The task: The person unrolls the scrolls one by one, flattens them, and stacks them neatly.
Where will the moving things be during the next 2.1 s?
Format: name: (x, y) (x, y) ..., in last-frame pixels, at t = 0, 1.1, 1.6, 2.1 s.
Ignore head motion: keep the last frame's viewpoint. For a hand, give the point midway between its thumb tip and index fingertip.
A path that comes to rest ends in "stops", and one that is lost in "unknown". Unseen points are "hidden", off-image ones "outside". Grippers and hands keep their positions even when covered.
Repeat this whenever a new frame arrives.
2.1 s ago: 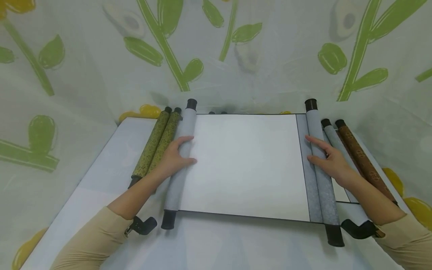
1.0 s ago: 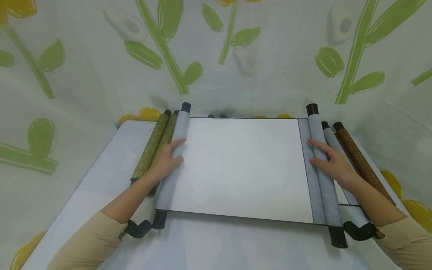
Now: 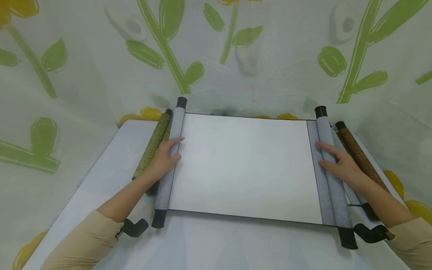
gray-bordered scroll: (248, 167) (259, 160) (263, 155) (266, 151)
left hand: (179, 146) (180, 142) (183, 136) (189, 130)
right hand: (318, 149) (332, 143) (337, 137) (336, 135)

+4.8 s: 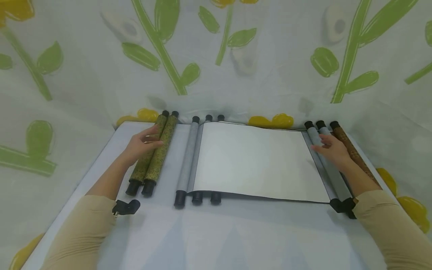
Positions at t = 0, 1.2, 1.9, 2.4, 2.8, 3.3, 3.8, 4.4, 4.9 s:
left hand: (158, 134) (153, 148) stops
right hand: (317, 140) (291, 138) (266, 141) (253, 143) (241, 145) (227, 146) (211, 148) (184, 144) (173, 144)

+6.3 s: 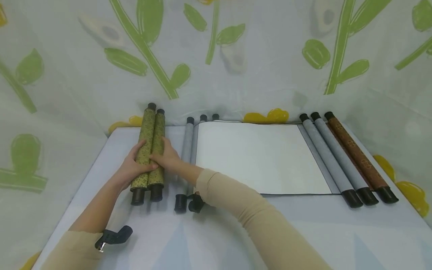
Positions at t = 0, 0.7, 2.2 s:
green patterned scroll: (151, 151) (157, 143) (201, 143)
left hand: (148, 153) (153, 145) (201, 138)
right hand: (154, 145) (152, 133) (193, 128)

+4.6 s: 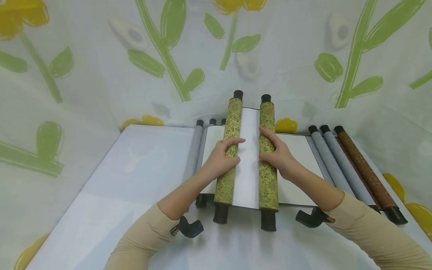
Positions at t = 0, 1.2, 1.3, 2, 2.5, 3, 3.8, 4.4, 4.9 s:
left hand: (240, 149) (233, 149) (235, 149) (223, 147) (223, 150) (218, 148) (211, 149) (205, 149) (202, 146)
right hand: (259, 141) (267, 141) (265, 141) (269, 144) (268, 147) (275, 147) (279, 148) (280, 148) (284, 146)

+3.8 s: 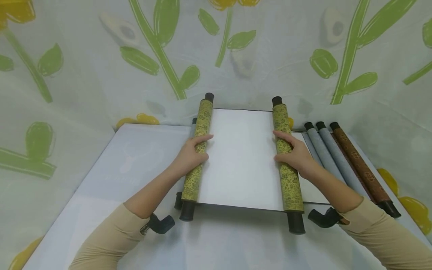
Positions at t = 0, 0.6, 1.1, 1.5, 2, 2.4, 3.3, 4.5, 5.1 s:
left hand: (207, 147) (201, 147) (198, 144) (196, 145) (193, 145) (191, 146) (189, 148) (188, 148) (180, 146)
right hand: (275, 145) (276, 145) (280, 143) (281, 145) (280, 143) (282, 143) (285, 146) (287, 146) (290, 144)

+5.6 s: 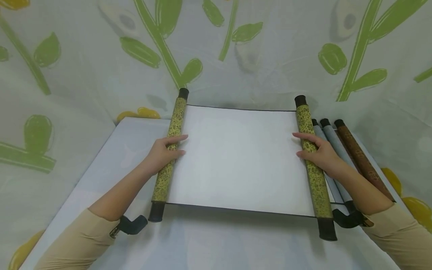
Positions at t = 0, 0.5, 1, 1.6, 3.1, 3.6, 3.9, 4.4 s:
left hand: (183, 144) (177, 143) (176, 143) (173, 145) (162, 142) (158, 142) (155, 139) (165, 139)
right hand: (295, 143) (298, 142) (300, 141) (302, 144) (309, 144) (313, 144) (314, 142) (313, 140)

